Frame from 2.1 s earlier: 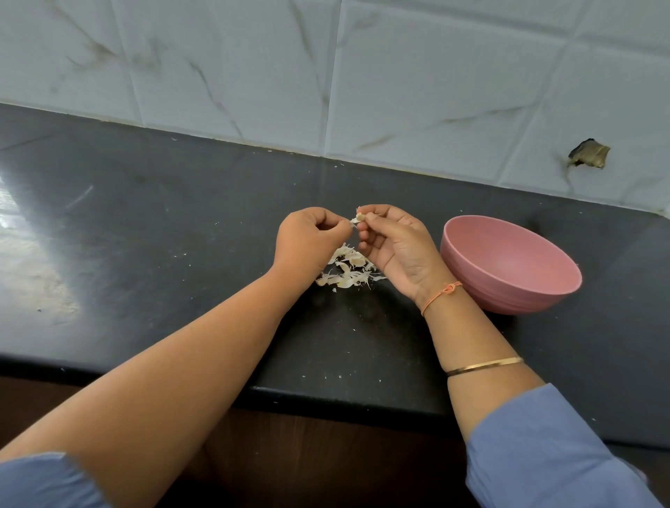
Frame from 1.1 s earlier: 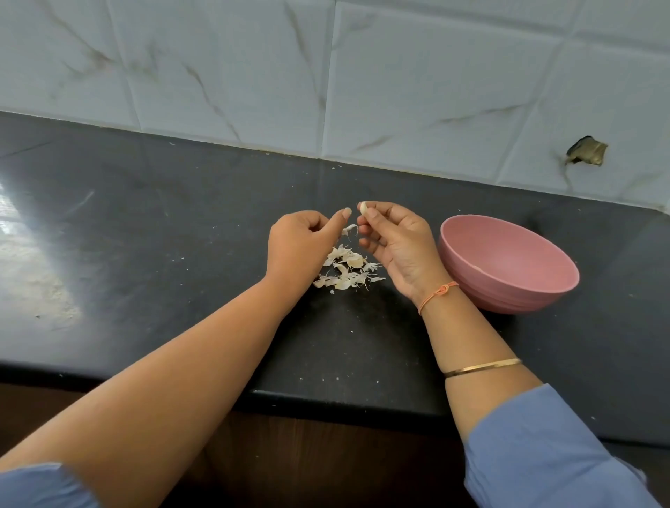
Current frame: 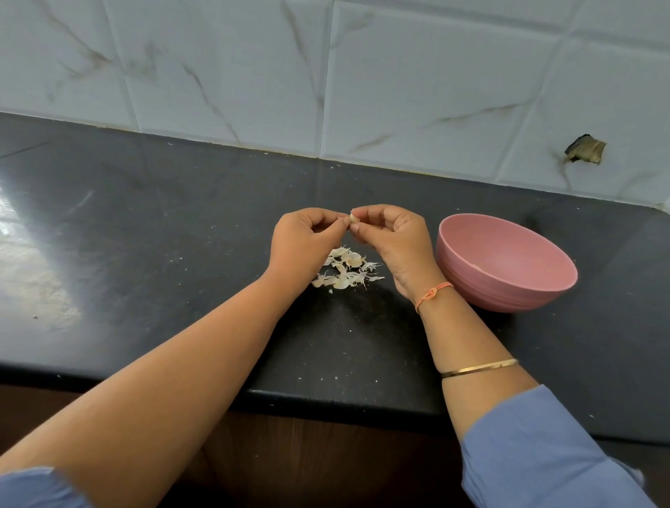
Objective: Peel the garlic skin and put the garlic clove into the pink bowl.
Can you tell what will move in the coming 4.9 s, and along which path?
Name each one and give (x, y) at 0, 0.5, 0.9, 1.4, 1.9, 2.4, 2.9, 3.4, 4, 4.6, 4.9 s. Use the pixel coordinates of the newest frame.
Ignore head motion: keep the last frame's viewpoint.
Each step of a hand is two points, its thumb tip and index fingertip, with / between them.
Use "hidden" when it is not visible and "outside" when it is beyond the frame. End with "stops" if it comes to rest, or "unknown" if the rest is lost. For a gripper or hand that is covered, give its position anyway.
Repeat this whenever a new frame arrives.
garlic clove: (353, 219) (349, 224) (346, 221) (351, 222) (353, 215) (353, 218) (347, 220) (366, 210) (361, 217) (354, 219) (353, 218)
left hand: (347, 214)/(352, 219) (344, 218)/(349, 223) (342, 216)/(346, 223) (341, 221)/(345, 229) (347, 213)/(355, 213) (349, 216)/(354, 221) (342, 216)/(348, 222) (336, 219)/(341, 227) (343, 216)/(340, 226) (351, 216)/(355, 219) (339, 223)/(345, 226)
right hand: (350, 228)/(351, 213) (350, 228)/(350, 213) (350, 222)/(345, 215) (357, 214)/(351, 211) (355, 220)/(355, 211) (351, 227)/(353, 216) (349, 224)/(348, 217) (370, 209)/(366, 206) (363, 217)/(359, 213) (349, 225)/(352, 214) (349, 227)/(352, 213)

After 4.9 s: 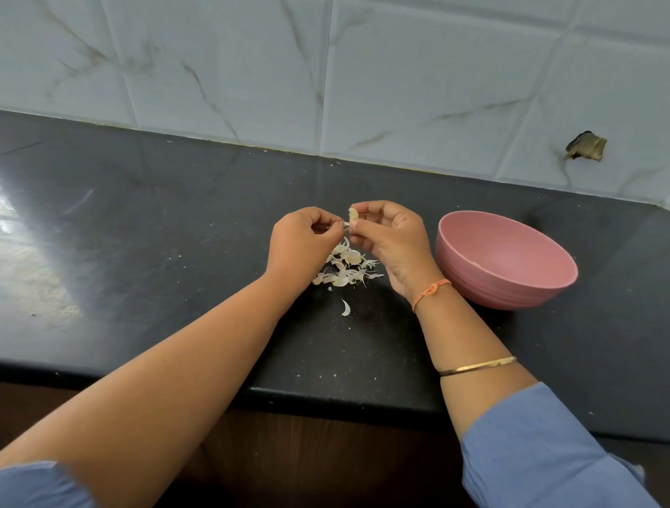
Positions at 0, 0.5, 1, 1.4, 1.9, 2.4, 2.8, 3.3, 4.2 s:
left hand: (338, 220)/(344, 223) (338, 221)/(348, 210) (350, 213)/(353, 218) (344, 216)/(349, 220) (345, 218)/(349, 226) (341, 206)/(338, 234) (342, 217)/(347, 211) (342, 217)/(348, 223) (343, 219)/(346, 211)
right hand: (349, 224)/(351, 210) (352, 221)/(354, 211) (349, 220)/(355, 216) (348, 224)/(349, 217) (349, 221)/(347, 209) (360, 213)/(360, 200) (357, 220)/(356, 213) (352, 224)/(349, 218) (358, 222)/(357, 211)

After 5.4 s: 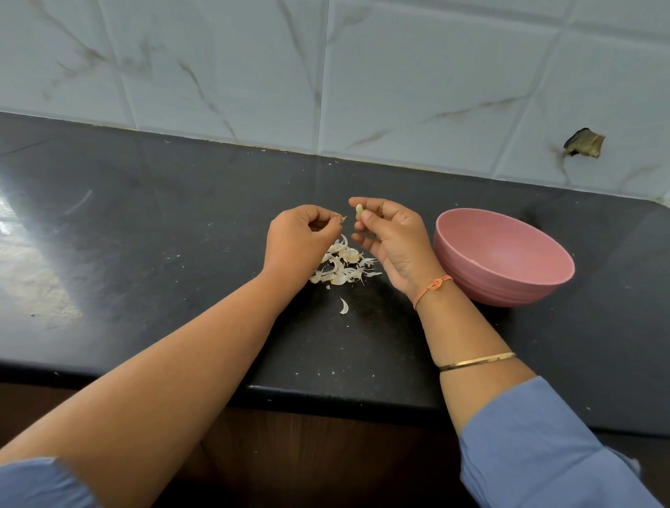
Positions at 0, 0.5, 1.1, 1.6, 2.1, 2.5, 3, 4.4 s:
left hand: (337, 214)/(343, 220) (338, 212)/(345, 209) (339, 223)/(350, 227) (341, 224)/(346, 233) (331, 205)/(330, 235) (334, 213)/(331, 223) (332, 217)/(332, 217) (330, 231)/(341, 213)
right hand: (359, 215)/(350, 203) (355, 213)/(353, 206) (352, 221)/(345, 217) (351, 223)/(344, 214) (352, 220)/(347, 206) (352, 224)/(346, 213) (352, 220)/(345, 227) (352, 247)/(346, 244)

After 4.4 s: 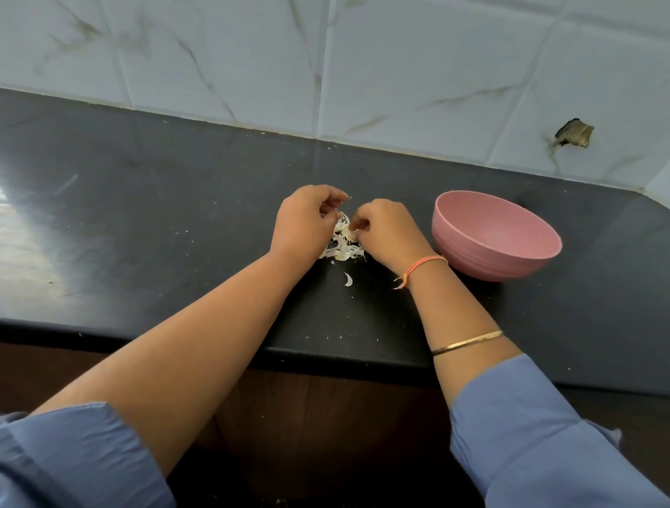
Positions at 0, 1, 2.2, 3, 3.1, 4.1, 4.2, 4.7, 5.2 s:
garlic clove: hidden (365, 223) hidden (359, 204) (355, 206) stops
left hand: (334, 210)/(345, 193) (364, 216)/(352, 206) (334, 210)/(346, 178) (347, 205)/(350, 198) (350, 205)/(353, 201) (337, 202)/(344, 210) (338, 201)/(346, 210) (345, 202)/(350, 207) (345, 201)/(345, 206)
right hand: (355, 226)/(348, 224) (374, 218)/(372, 215) (369, 209)/(365, 207) (364, 205)/(358, 201) (361, 204)/(357, 201) (360, 201)/(354, 204) (360, 201)/(353, 203) (360, 205)/(356, 203) (357, 202)/(351, 198)

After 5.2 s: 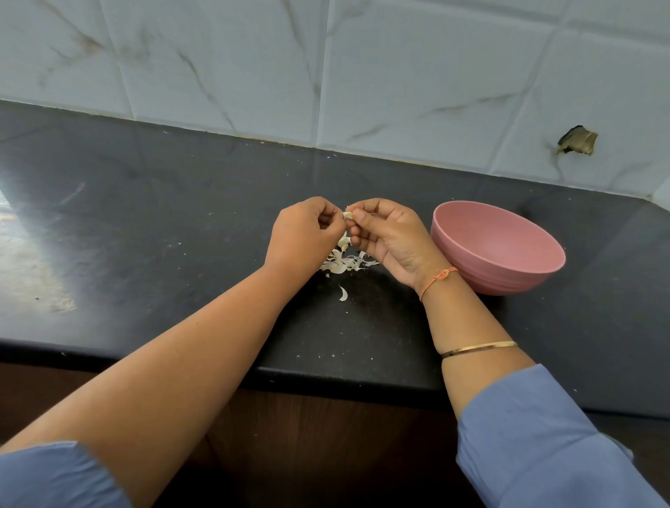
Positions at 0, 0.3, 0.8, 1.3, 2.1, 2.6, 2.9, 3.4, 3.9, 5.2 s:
garlic clove: (349, 215) (350, 215) (377, 196) (353, 215) (356, 218) (356, 218) (357, 215) (356, 215) (354, 220) (358, 210)
right hand: (352, 214)/(347, 210) (346, 222)/(340, 209) (375, 197)/(369, 192) (356, 218)/(359, 212) (362, 213)/(354, 207) (362, 218)/(352, 207) (362, 216)/(354, 206) (359, 217)/(353, 205) (351, 222)/(350, 212) (361, 214)/(361, 204)

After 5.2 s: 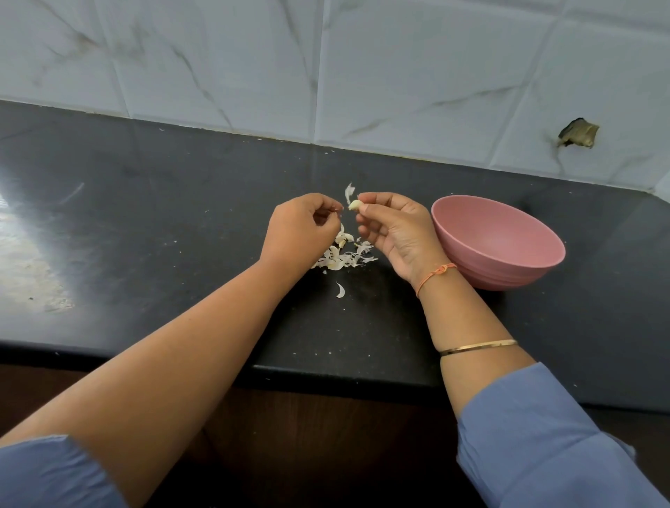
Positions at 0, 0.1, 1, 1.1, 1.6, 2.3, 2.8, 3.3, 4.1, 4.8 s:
left hand: (334, 210)/(342, 207) (341, 211)/(347, 210) (338, 208)/(341, 211) (336, 209)/(341, 211) (341, 200)/(344, 204) (344, 194)/(346, 193) (340, 198)/(343, 200) (333, 204)/(346, 196) (338, 199)/(341, 201) (346, 196)/(345, 200)
right hand: (357, 210)/(358, 200) (357, 210)/(357, 200) (341, 212)/(344, 209) (341, 212)/(343, 209) (343, 205)/(346, 200) (349, 199)/(352, 194) (344, 205)/(346, 199) (349, 200)/(348, 196) (343, 202)/(348, 197) (352, 195)/(351, 190)

